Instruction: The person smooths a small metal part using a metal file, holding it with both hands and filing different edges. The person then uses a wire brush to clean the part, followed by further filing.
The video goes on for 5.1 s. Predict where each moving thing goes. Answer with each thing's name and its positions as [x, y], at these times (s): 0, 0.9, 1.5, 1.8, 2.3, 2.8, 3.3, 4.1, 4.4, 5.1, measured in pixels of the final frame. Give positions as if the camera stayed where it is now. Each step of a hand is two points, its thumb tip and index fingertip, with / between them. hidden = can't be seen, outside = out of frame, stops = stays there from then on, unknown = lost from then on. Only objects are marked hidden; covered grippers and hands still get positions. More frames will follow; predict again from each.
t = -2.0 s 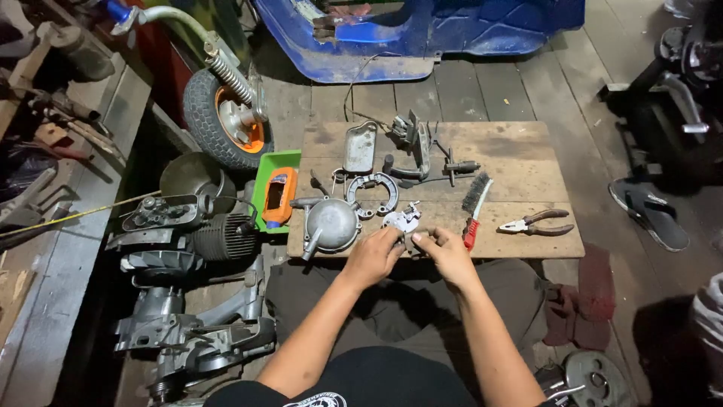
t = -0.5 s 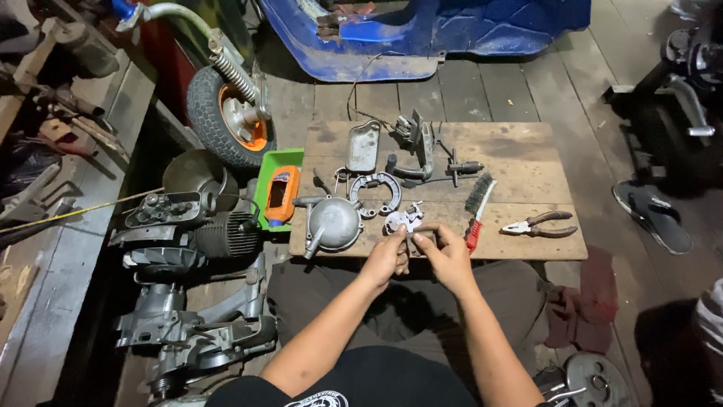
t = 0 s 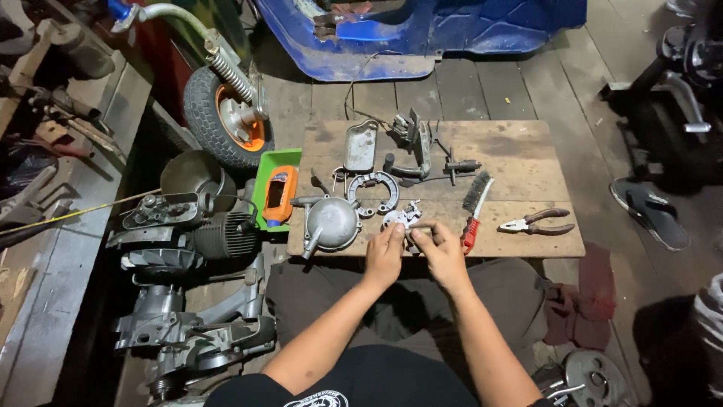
small dark metal part: [412, 240] [423, 241] [413, 240] [411, 238] [411, 236] [411, 236] [412, 226] [415, 220] [416, 216] [409, 227]
flat gray abrasive file: [406, 240] [408, 237] [402, 238] [400, 240] [397, 233] [399, 228] [405, 218] [399, 226] [401, 227] [402, 221]
left hand: [401, 228]/[403, 248] [411, 242]/[408, 243] [403, 246]/[407, 250] [401, 236]/[395, 259] [405, 238]/[399, 229] [393, 229]/[394, 234] [399, 230]/[402, 218] [403, 233]/[408, 217] [399, 232]/[409, 219] [394, 234]/[404, 228]

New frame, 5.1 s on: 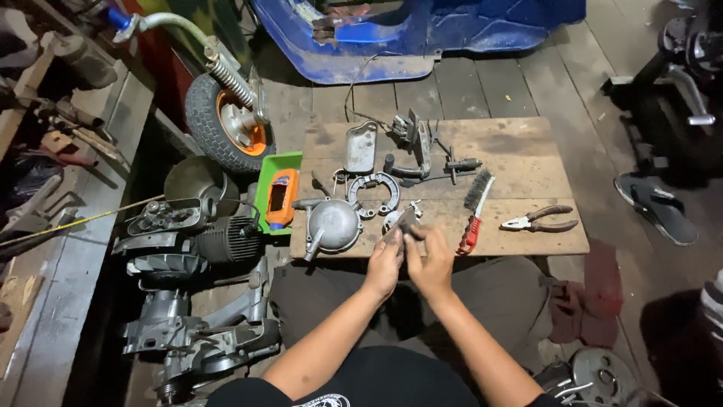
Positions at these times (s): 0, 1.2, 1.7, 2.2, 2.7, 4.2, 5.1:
small dark metal part: [409, 228] [417, 228] [413, 223] [414, 225] [412, 224] [425, 232] [420, 234]
flat gray abrasive file: [402, 223] [407, 230] [402, 228] [403, 230] [400, 229] [413, 235] [411, 232]
left hand: [394, 236]/[405, 230] [404, 231]/[414, 235] [396, 228]/[403, 239] [400, 231]/[406, 242] [399, 225]/[401, 243] [414, 247]/[423, 222] [410, 250]/[417, 222]
right hand: [403, 234]/[410, 232] [414, 236]/[421, 234] [409, 234]/[418, 233] [412, 232]/[419, 232] [411, 231]/[417, 232] [424, 240]/[419, 240] [419, 251]/[415, 261]

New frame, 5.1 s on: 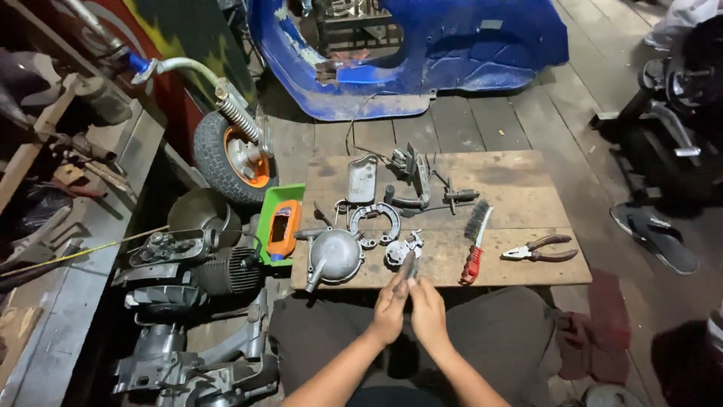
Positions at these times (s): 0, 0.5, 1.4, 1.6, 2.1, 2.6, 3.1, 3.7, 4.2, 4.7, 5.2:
right hand: [413, 286]/[410, 297] [409, 282]/[408, 289] [405, 289]/[404, 296] [407, 293]/[406, 302] [418, 283]/[412, 284] [426, 276]/[420, 279] [414, 283]/[410, 287] [415, 272]/[410, 278] [413, 276]/[409, 283] [405, 282]/[400, 282] [411, 284]/[407, 293]

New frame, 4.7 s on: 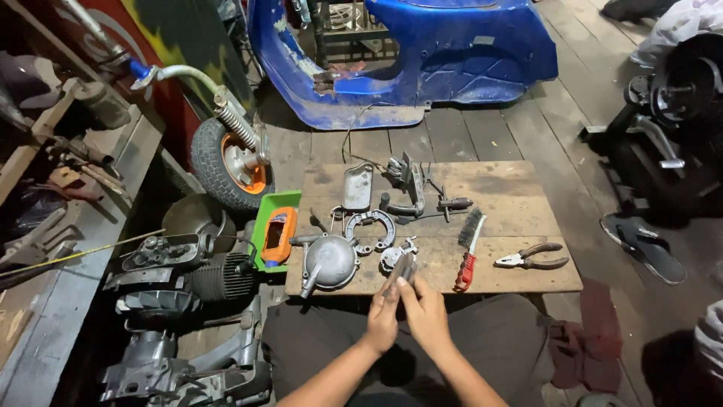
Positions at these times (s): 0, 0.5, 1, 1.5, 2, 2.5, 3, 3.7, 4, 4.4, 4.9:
small dark metal part: [407, 274] [408, 275] [418, 267] [414, 271] [408, 276] [417, 270] [412, 256] [411, 234] [420, 232] [420, 231] [426, 221]
flat gray abrasive file: [399, 270] [400, 271] [404, 271] [404, 273] [401, 271] [402, 276] [401, 257] [398, 239] [410, 232] [417, 221] [419, 220]
left hand: [399, 286]/[406, 258] [396, 289]/[408, 261] [400, 291]/[412, 260] [398, 292]/[410, 260] [397, 288]/[409, 260] [400, 293]/[409, 260] [401, 274]/[408, 248] [397, 248]/[412, 231] [413, 243]/[423, 222] [417, 233]/[427, 215] [421, 235]/[432, 206]
right hand: [403, 285]/[398, 286] [409, 287]/[405, 296] [417, 277]/[414, 287] [414, 283]/[409, 288] [407, 293]/[401, 295] [418, 283]/[410, 288] [415, 263]/[410, 273] [407, 240]/[403, 257] [416, 234]/[412, 253] [415, 235]/[409, 250] [424, 227]/[412, 242]

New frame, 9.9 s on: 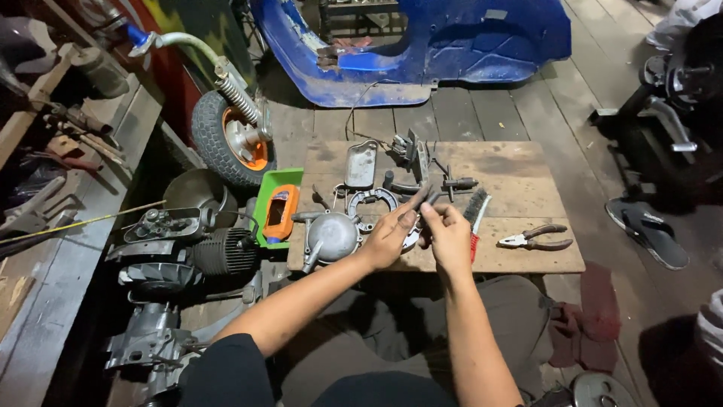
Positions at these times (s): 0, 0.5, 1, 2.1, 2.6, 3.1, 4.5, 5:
right hand: [425, 205]/[425, 211] [422, 211]/[425, 211] [423, 210]/[436, 195] [418, 215]/[430, 201] [418, 213]/[432, 200] [424, 211]/[437, 199] [414, 215]/[426, 201] [412, 213]/[426, 202]

